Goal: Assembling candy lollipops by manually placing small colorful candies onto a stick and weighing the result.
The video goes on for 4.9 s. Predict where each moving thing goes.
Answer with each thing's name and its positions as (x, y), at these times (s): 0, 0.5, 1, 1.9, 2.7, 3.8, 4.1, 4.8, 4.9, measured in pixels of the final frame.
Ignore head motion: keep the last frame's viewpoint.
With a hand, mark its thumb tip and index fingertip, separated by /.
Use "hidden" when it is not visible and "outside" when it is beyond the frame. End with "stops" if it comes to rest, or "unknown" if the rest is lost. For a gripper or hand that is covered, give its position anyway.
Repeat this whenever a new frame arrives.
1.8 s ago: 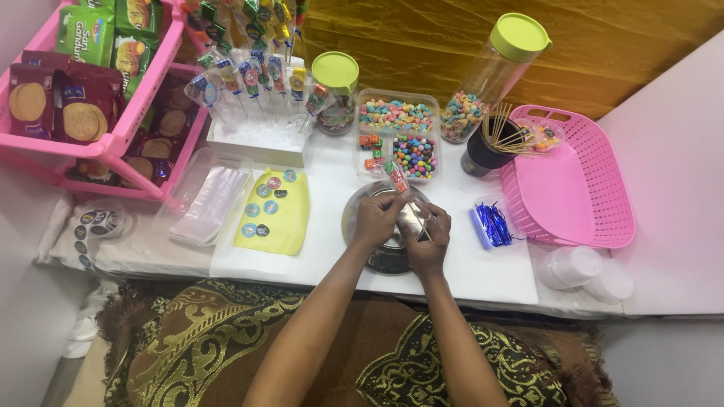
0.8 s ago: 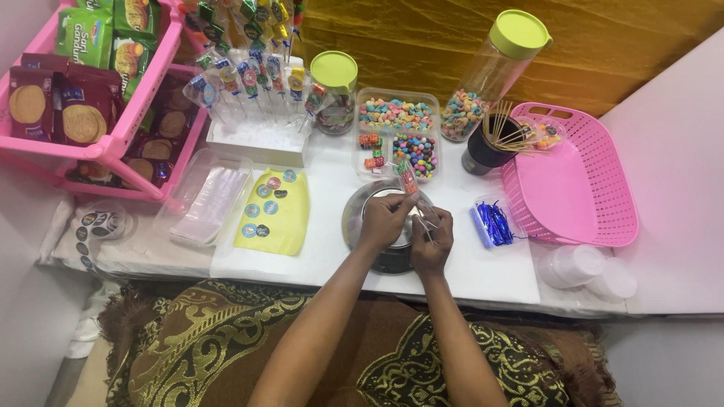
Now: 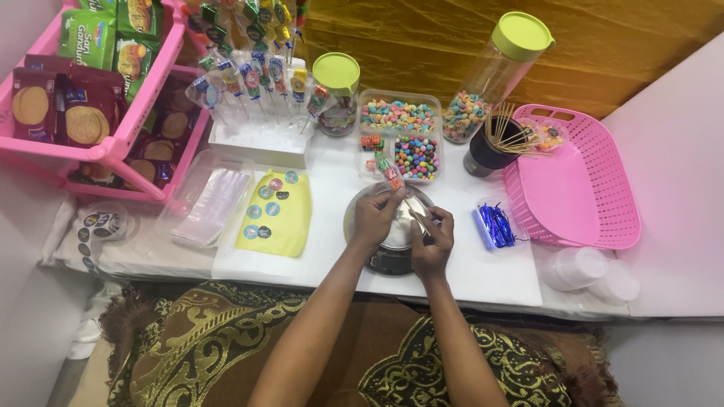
left hand: (407, 189)/(409, 203) (402, 184)/(406, 194) (403, 181)/(406, 192) (401, 179)/(406, 187) (405, 182)/(407, 200) stops
right hand: (414, 221)/(413, 212) (402, 200)/(411, 199) (408, 199)/(412, 201) (399, 203)/(401, 203) (410, 207)/(402, 210) (485, 210)/(494, 204) (511, 230)/(511, 223) (503, 225)/(501, 222) (507, 225)/(506, 220)

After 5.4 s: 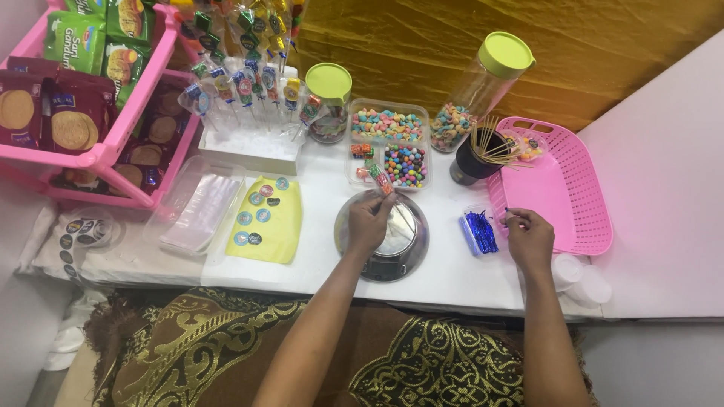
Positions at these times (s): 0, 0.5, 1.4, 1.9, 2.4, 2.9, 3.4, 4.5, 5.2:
candy skewer in clear wrapper: (384, 183) (391, 184) stops
blue twist tie: (507, 211) (420, 188) (407, 194) (396, 195) stops
right hand: (509, 220)/(508, 211) (423, 201)/(424, 184) (407, 200)/(416, 185) (398, 203)/(402, 191) (403, 205)/(406, 201) (400, 201)/(396, 202) (397, 199)/(402, 194) (401, 200)/(401, 199) (397, 199)/(406, 192)

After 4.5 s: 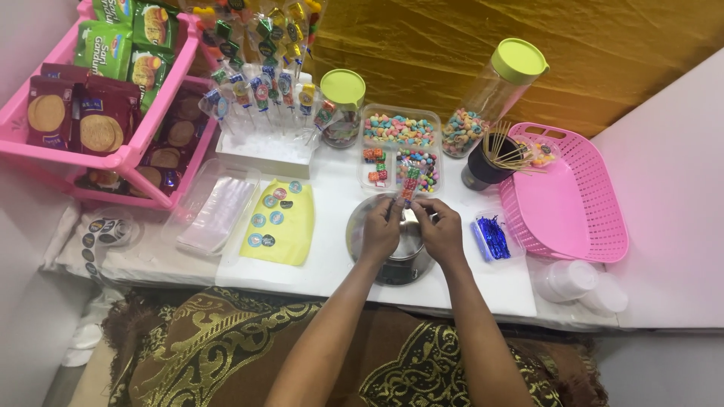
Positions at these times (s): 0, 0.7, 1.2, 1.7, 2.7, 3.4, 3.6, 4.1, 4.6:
left hand: (402, 197)/(403, 215) (401, 199)/(404, 216) (399, 198)/(405, 212) (398, 196)/(405, 208) (403, 199)/(397, 196) stops

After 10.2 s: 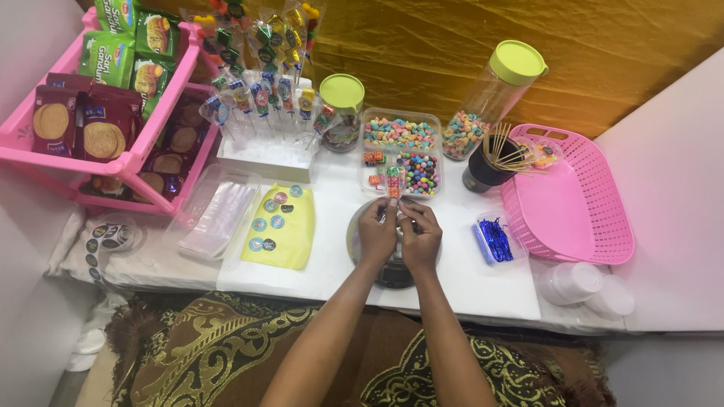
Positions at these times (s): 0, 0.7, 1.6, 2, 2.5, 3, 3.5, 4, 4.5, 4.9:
candy skewer in clear wrapper: (394, 188) (406, 190) (406, 200) (404, 198) (406, 201) (407, 207) (406, 215) (396, 228) (399, 236) (397, 237)
blue twist tie: (396, 201) (405, 203) (404, 213) (402, 212) (404, 217) (404, 223) (403, 228) (397, 239) (402, 249) (401, 250)
left hand: (394, 201)/(396, 204) (402, 200)/(406, 203) (398, 199)/(402, 200) (395, 199)/(398, 199) (400, 199)/(405, 205) (406, 204)/(405, 206) (396, 237)/(381, 209) (392, 256)/(373, 220) (395, 248)/(393, 231) (390, 244)/(390, 232)
right hand: (403, 216)/(402, 204) (417, 202)/(408, 206) (409, 202)/(410, 200) (403, 214)/(411, 198) (410, 207)/(409, 203) (414, 202)/(410, 203) (412, 210)/(407, 212) (401, 222)/(402, 226) (408, 233)/(405, 227) (412, 239)/(413, 222)

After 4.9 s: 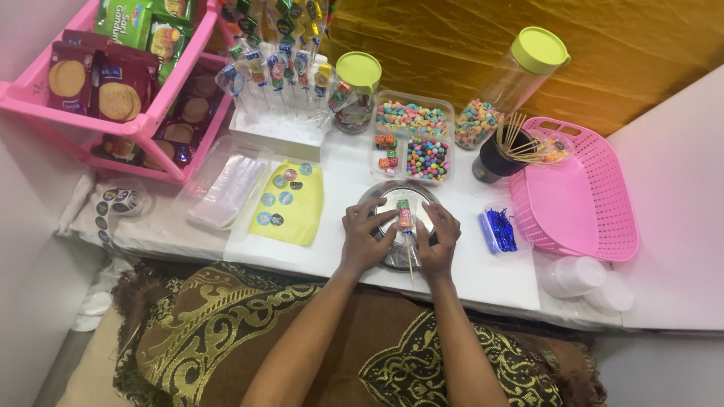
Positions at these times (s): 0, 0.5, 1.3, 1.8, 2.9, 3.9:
round black sticker: (295, 185) (295, 185) (295, 185) hidden (403, 211) (407, 213)
left hand: (397, 225)/(398, 213) (374, 217)/(383, 211) (289, 188)/(291, 181) (297, 189)/(292, 186) (403, 210)/(406, 203) (409, 213)/(406, 207)
right hand: (419, 221)/(421, 205) (438, 219)/(438, 209) (440, 217)/(437, 212) (440, 216)/(436, 212) (439, 216)/(436, 211) (418, 211)/(434, 204)

